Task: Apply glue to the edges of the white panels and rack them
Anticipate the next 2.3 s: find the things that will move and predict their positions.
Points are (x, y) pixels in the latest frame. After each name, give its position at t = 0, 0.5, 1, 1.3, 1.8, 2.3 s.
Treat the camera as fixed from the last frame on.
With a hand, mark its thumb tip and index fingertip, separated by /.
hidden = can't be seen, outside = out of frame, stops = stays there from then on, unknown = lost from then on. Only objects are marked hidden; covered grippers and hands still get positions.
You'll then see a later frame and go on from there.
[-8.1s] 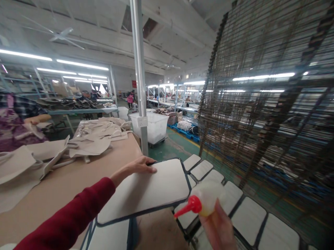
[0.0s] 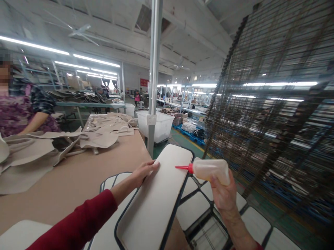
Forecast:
glue squeeze bottle with red nozzle: (209, 170) (188, 209) (194, 188) (181, 198) (197, 174) (193, 182)
white panel with dark border: (157, 196) (155, 194) (152, 195) (154, 193) (146, 193) (153, 192)
left hand: (162, 162)/(163, 165) (152, 172)/(162, 160) (152, 170)/(162, 157) (150, 170)/(160, 156) (146, 170)/(155, 159) (155, 171)/(163, 163)
right hand: (211, 172)/(218, 163) (194, 208)/(200, 188) (196, 189)/(204, 175) (187, 190)/(194, 175) (195, 182)/(206, 172) (193, 185)/(204, 176)

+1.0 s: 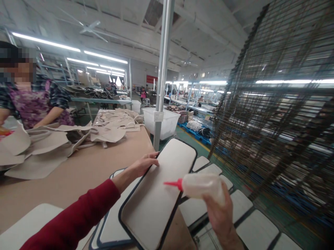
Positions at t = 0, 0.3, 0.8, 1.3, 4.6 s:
glue squeeze bottle with red nozzle: (201, 186) (187, 195) (204, 173) (200, 181) (229, 220)
white panel with dark border: (159, 190) (160, 189) (153, 188) (159, 188) outside
left hand: (159, 166)/(169, 154) (158, 166)/(167, 153) (153, 165)/(162, 155) (161, 167)/(169, 160) (208, 245)/(203, 224)
right hand: (203, 187)/(212, 174) (194, 188)/(202, 173) (203, 181)/(214, 171) (200, 183)/(211, 175) (228, 220)/(236, 223)

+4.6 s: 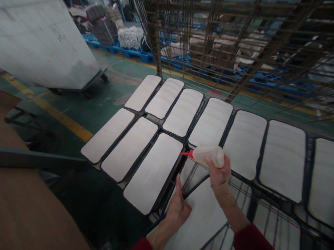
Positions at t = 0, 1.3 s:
glue squeeze bottle with red nozzle: (208, 156) (286, 183)
white panel with dark border: (197, 217) (195, 210)
left hand: (186, 210)/(175, 177) (186, 196)/(174, 170)
right hand: (207, 158)/(217, 151) (295, 182)/(287, 168)

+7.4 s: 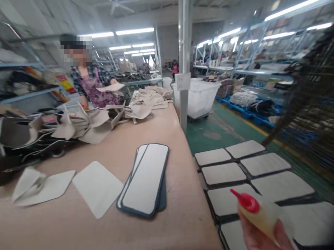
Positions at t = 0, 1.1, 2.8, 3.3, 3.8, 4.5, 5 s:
white panel with dark border: (147, 178) (153, 174) hidden hidden hidden outside outside
left hand: (182, 229)/(190, 219) (153, 148)/(155, 145) unknown

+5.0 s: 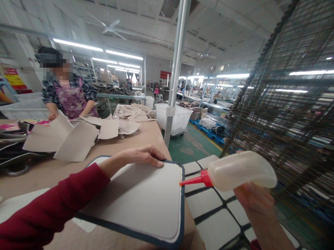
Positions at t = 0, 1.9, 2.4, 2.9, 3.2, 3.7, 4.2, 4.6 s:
glue squeeze bottle with red nozzle: (239, 172) (239, 181) (234, 178) (230, 174) (232, 176) (223, 178) (243, 162) (235, 156)
white panel with dark border: (133, 197) (128, 189) (128, 192) (123, 193) (128, 193) (137, 190) (133, 189) (126, 191)
left hand: (167, 167)/(170, 172) (156, 157)/(159, 159) (153, 156)/(158, 155) (151, 156)/(157, 156) (151, 153)/(156, 152) (153, 151)/(155, 149) (152, 150)/(155, 149) (150, 152)/(155, 150)
right hand: (242, 174)/(248, 164) (238, 186)/(247, 166) unknown

